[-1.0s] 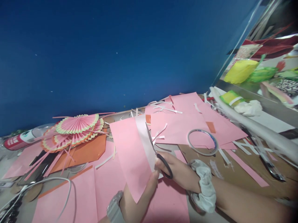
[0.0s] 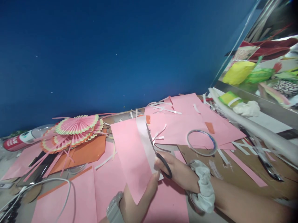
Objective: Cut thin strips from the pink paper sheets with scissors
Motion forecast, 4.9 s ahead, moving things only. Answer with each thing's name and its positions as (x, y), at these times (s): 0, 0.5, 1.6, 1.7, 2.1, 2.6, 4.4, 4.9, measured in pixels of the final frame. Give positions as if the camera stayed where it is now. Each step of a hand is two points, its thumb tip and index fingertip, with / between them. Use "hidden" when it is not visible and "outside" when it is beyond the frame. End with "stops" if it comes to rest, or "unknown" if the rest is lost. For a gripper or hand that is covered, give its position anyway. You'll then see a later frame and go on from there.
pink paper sheet with white edge strip: (136, 155) (137, 156) (138, 156) (138, 155) (138, 155) (139, 156) stops
left hand: (157, 172)/(158, 158) (157, 174)/(158, 160) (159, 174)/(160, 162) (160, 174)/(161, 162) (160, 174)/(164, 164) (160, 174)/(164, 166) (162, 177)/(164, 170) (161, 177)/(164, 170)
right hand: (150, 156)/(160, 168) (154, 156)/(163, 167) (153, 153)/(163, 167) (154, 154)/(163, 167) (153, 153)/(162, 167) (154, 153)/(162, 166) (155, 151)/(160, 164) unknown

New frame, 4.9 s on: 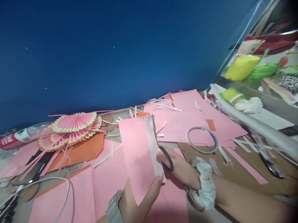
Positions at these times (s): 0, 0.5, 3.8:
left hand: (161, 175)/(163, 167) (161, 177)/(164, 169) (162, 181)/(163, 176)

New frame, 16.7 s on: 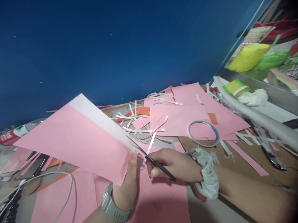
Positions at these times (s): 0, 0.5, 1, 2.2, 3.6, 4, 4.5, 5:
pink paper sheet with white edge strip: hidden (86, 138) (88, 138) (92, 136) (97, 136) (98, 136) stops

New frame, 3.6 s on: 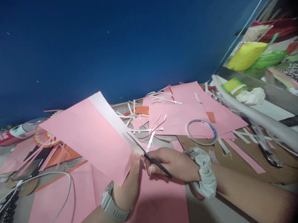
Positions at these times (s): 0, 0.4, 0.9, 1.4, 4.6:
pink paper sheet with white edge strip: (95, 136) (96, 136) (96, 137) (98, 136) (105, 138)
left hand: (136, 151)/(138, 162) (136, 150)/(137, 163) (136, 151)/(142, 164) (137, 152)/(144, 160) (138, 153)/(147, 159)

